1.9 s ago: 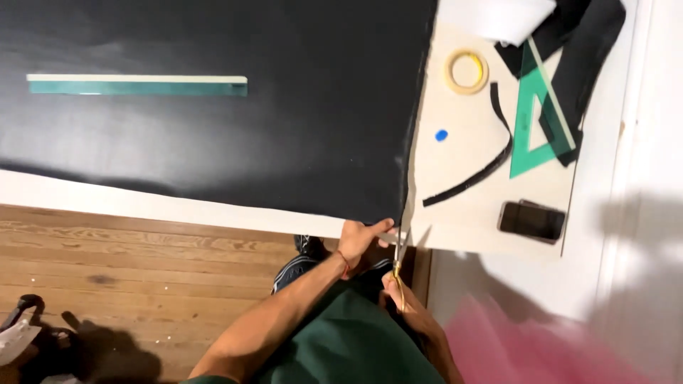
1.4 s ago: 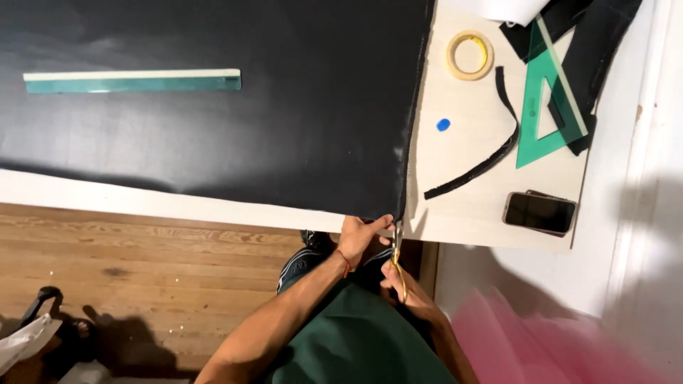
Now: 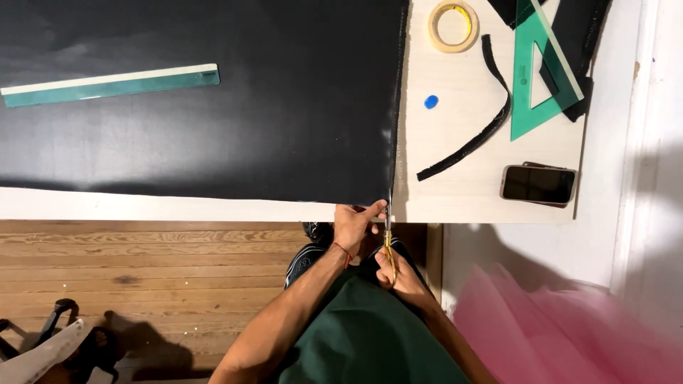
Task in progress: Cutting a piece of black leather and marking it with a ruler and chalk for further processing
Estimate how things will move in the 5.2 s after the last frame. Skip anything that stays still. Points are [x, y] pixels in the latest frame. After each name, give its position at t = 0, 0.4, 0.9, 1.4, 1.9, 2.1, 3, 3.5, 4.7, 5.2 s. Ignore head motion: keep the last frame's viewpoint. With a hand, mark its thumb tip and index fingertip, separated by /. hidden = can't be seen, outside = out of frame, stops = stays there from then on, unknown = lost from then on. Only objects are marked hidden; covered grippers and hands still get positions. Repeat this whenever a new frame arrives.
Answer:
gold-handled scissors: [388, 236] [389, 232] [390, 226] [390, 217] [394, 208] [394, 208] [394, 203] [396, 196] [396, 177] [397, 169]
left hand: [386, 204]/[382, 208] [385, 205]/[382, 207] [384, 206]/[381, 208] [383, 209]/[379, 213] [383, 210]/[379, 215] [381, 210]/[379, 218] [382, 210]/[379, 221] [381, 209]/[376, 222] [384, 210]/[380, 221] [385, 209]/[381, 218]
right hand: [377, 251]/[379, 266] [381, 242]/[378, 258] [384, 231]/[376, 248] [386, 226]/[370, 230] [389, 217]/[375, 227] [388, 216]/[375, 230] [384, 210]/[372, 217] [386, 201]/[378, 214] [391, 181]/[384, 200] [391, 173]/[386, 195]

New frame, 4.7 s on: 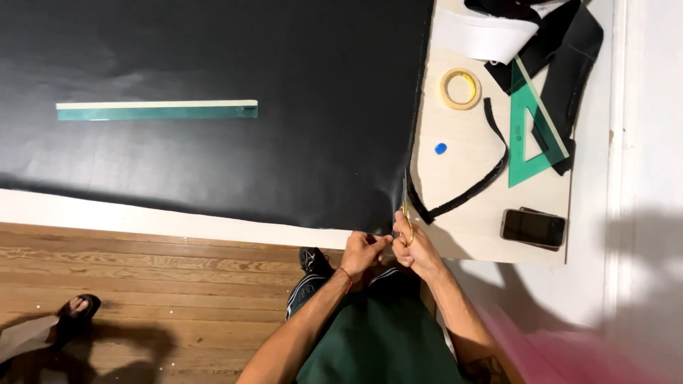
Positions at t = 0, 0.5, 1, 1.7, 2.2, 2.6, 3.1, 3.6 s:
gold-handled scissors: [406, 209] [407, 201] [408, 196] [410, 191] [411, 185] [409, 178] [411, 173] [411, 161]
right hand: [401, 212]/[393, 230] [402, 205]/[396, 225] [402, 199]/[398, 218] [403, 193]/[400, 215] [405, 186]/[402, 208] [404, 179]/[403, 201] [407, 172]/[405, 195] [409, 160]/[408, 186]

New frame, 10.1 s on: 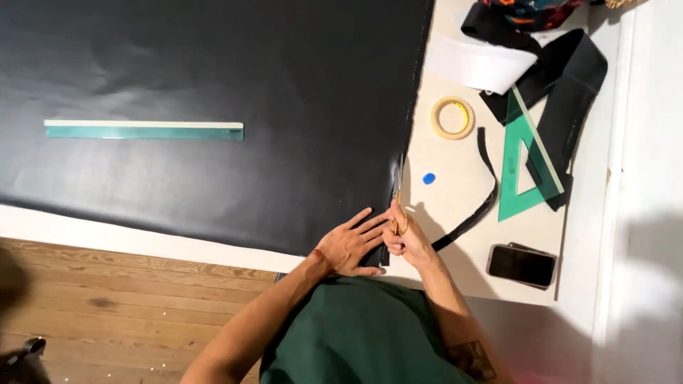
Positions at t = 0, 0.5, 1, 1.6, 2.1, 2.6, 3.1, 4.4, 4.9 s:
gold-handled scissors: [398, 197] [398, 194] [395, 195] [395, 188] [396, 179] [398, 167] [404, 144] [407, 128] [410, 112]
left hand: [384, 273]/[395, 232] [381, 272]/[393, 232] [381, 272]/[390, 234] [384, 272]/[387, 236] [382, 272]/[392, 233] [381, 272]/[395, 230] [379, 270]/[396, 228] [374, 243]/[397, 224] [380, 264]/[393, 229]
right hand: [399, 200]/[388, 218] [393, 197]/[382, 214] [390, 198]/[379, 212] [391, 192]/[380, 205] [391, 180]/[380, 197] [396, 168]/[385, 187] [402, 143]/[395, 168] [402, 125]/[397, 147] [409, 110]/[399, 136]

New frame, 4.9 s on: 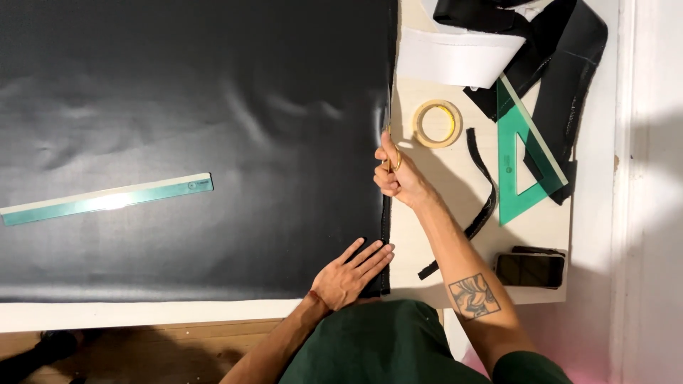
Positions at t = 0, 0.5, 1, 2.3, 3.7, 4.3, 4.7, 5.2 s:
gold-handled scissors: [388, 131] [389, 117] [390, 111] [389, 79] [387, 45] [387, 20] [387, 11] outside
left hand: [381, 294]/[390, 255] [378, 285]/[392, 255] [380, 287]/[391, 254] [369, 275]/[391, 255] stops
right hand: [387, 130]/[381, 157] [389, 115]/[381, 144] [386, 110]/[388, 141] [385, 75]/[386, 109] [377, 42]/[387, 75] [383, 14]/[385, 53] [379, 4]/[386, 41] outside/[379, 26]

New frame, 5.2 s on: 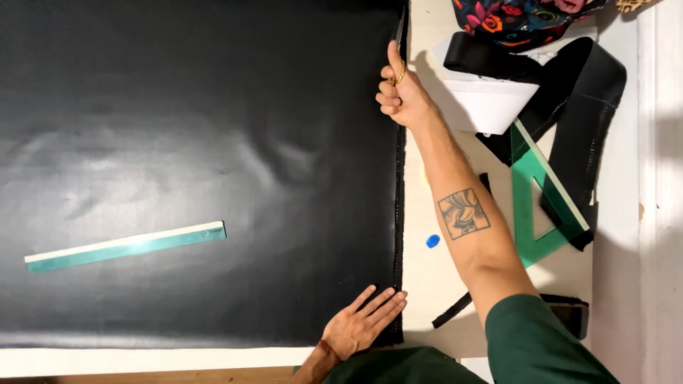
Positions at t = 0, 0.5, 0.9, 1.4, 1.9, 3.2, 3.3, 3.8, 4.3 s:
gold-handled scissors: [398, 45] [405, 16] [425, 69] [619, 261] outside hidden hidden hidden hidden
green and white straight ruler: [126, 246] [126, 246] [126, 246] [126, 246] [126, 246] [126, 246] [126, 246] [126, 246] [210, 260]
long thin black leather strip: [400, 197] [400, 197] [441, 205] [427, 205] [534, 181] hidden hidden hidden hidden
left hand: [384, 322]/[404, 303] [382, 326]/[404, 306] [396, 342]/[407, 315] [412, 265]/[415, 249] [603, 225]/[622, 212] outside outside outside outside
right hand: [392, 40]/[393, 76] [398, 5]/[397, 44] [413, 92]/[417, 108] [603, 286]/[584, 271] outside/[666, 292] [312, 190]/[318, 169] [293, 202]/[297, 178] [234, 227]/[224, 207] [296, 239]/[300, 226]

